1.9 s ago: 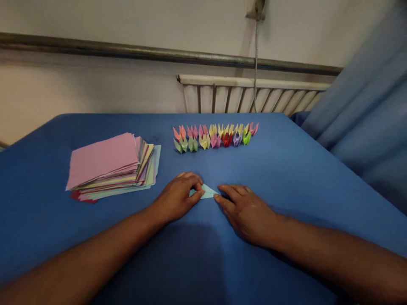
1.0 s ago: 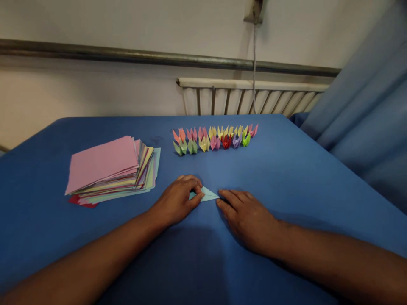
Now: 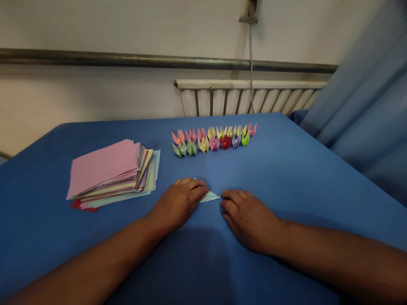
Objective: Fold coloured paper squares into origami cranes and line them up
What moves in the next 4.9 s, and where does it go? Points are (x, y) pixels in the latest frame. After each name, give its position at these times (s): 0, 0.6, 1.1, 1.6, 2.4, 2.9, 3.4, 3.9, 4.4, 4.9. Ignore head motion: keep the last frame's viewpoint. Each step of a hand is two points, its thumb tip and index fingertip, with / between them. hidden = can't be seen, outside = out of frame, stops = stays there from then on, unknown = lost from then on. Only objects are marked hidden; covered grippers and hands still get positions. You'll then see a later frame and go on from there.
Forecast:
light blue folded origami paper: (209, 197) (210, 196) (209, 197) (208, 197) (203, 198) (194, 188) (195, 190) (195, 201) (197, 211) (188, 197)
left hand: (204, 198)/(210, 193) (205, 199)/(209, 198) (206, 201)/(210, 199) (203, 203)/(209, 199) (199, 207)/(208, 200) (199, 207)/(207, 203) (195, 205)/(201, 198) (195, 197)/(193, 198) (199, 208)/(201, 200) (188, 190)/(184, 191)
right hand: (225, 213)/(221, 208) (226, 214)/(216, 201) (224, 214)/(217, 198) (219, 219)/(210, 198) (208, 233)/(209, 199) (206, 212)/(204, 197) (206, 195)/(201, 196) (201, 194)/(205, 194) (203, 198)/(207, 191) (197, 211)/(201, 193)

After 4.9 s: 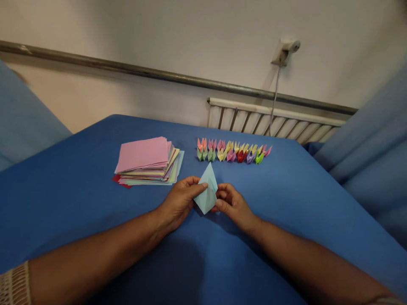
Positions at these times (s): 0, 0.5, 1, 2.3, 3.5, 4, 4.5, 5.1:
light blue folded origami paper: (207, 191) (210, 191) (217, 194) (218, 194) (218, 192) (221, 193) (220, 192) (221, 196)
left hand: (210, 185)/(204, 186) (208, 188)/(202, 177) (211, 214)/(219, 201) (213, 199)/(211, 202) (212, 208)/(217, 206) (213, 210)/(224, 204) (216, 210)/(220, 207) (216, 206)/(221, 201)
right hand: (215, 202)/(216, 192) (215, 196)/(220, 190) (221, 196)/(223, 191) (225, 203)/(227, 205) (233, 217)/(224, 211) (239, 202)/(229, 202) (232, 191)/(224, 182) (231, 206)/(224, 205)

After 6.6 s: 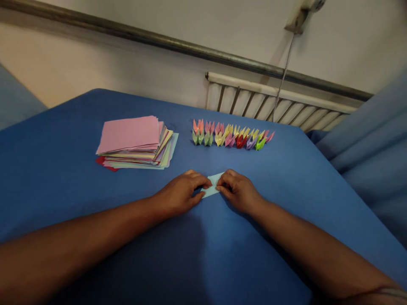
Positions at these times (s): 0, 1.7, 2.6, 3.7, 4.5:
left hand: (204, 193)/(212, 189) (206, 182)/(211, 182) (208, 181)/(210, 180) (207, 178)/(213, 175) (210, 187)/(217, 176)
right hand: (219, 188)/(219, 189) (216, 192)/(216, 181) (214, 182)/(214, 182) (219, 184)/(212, 178) (222, 185)/(218, 185)

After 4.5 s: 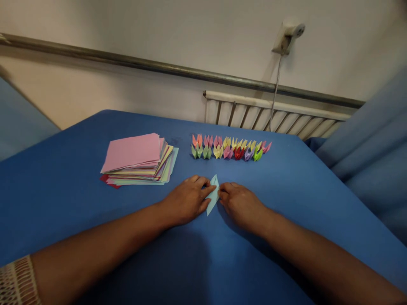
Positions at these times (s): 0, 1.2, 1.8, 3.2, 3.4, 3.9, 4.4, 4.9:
light blue folded origami paper: (213, 195) (213, 195) (215, 200) (221, 185) (216, 187) (221, 185) (215, 199) (214, 189)
left hand: (210, 201)/(217, 190) (212, 190)/(207, 185) (213, 198)/(210, 197) (216, 192)/(214, 185) (210, 181)/(208, 194) (214, 195)/(219, 172) (217, 198)/(215, 194) (214, 188)/(216, 187)
right hand: (222, 199)/(219, 199) (220, 194)/(221, 194) (221, 193)/(220, 190) (221, 185)/(219, 183) (222, 184)/(219, 187) (228, 181)/(224, 183) (217, 193)/(216, 194) (221, 186)/(220, 191)

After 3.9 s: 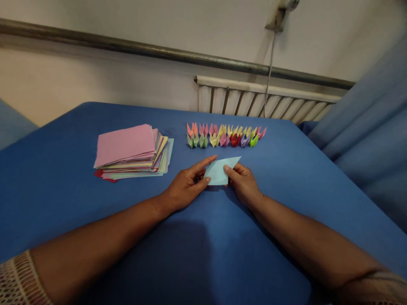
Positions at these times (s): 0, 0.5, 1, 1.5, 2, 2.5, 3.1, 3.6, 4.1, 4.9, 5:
light blue folded origami paper: (219, 171) (214, 185) (212, 176) (206, 168) (206, 167) (207, 168) (205, 164) (206, 165) (206, 166) (209, 169) (211, 171)
left hand: (212, 181)/(215, 159) (216, 184)/(214, 181) (211, 174)/(214, 173) (204, 167)/(207, 166) (204, 166)/(207, 164) (205, 167)/(208, 167) (203, 164)/(205, 165) (204, 165)/(207, 166) (204, 165)/(207, 166) (207, 168)/(209, 170) (208, 169)/(208, 176)
right hand: (225, 167)/(221, 169) (215, 179)/(214, 180) (219, 171)/(218, 177) (217, 177)/(216, 172) (217, 178)/(216, 173) (220, 174)/(218, 172) (220, 175)/(217, 172) (220, 172)/(218, 172) (221, 171)/(219, 172) (220, 175)/(218, 172) (218, 179)/(218, 171)

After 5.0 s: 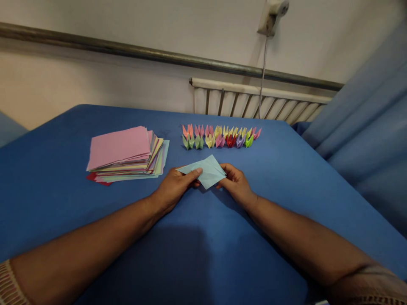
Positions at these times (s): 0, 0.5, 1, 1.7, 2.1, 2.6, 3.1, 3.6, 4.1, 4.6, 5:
light blue folded origami paper: (207, 172) (208, 185) (210, 187) (208, 186) (209, 186) (211, 179) (210, 177) (209, 178) (201, 174) (200, 181) (206, 181)
left hand: (204, 171)/(204, 177) (210, 183)/(206, 181) (211, 184)/(208, 172) (204, 176)/(207, 172) (205, 177)/(205, 172) (202, 169)/(205, 165) (210, 176)/(208, 177) (210, 178)/(208, 178) (206, 172)/(203, 173) (209, 177)/(207, 176) (207, 184)/(206, 177)
right hand: (214, 180)/(214, 172) (209, 181)/(213, 173) (209, 181)/(214, 182) (210, 180)/(213, 184) (211, 180)/(213, 183) (215, 174)/(215, 177) (215, 175)/(217, 180) (213, 176)/(217, 182) (207, 186)/(208, 190) (209, 186)/(209, 183) (212, 181)/(218, 185)

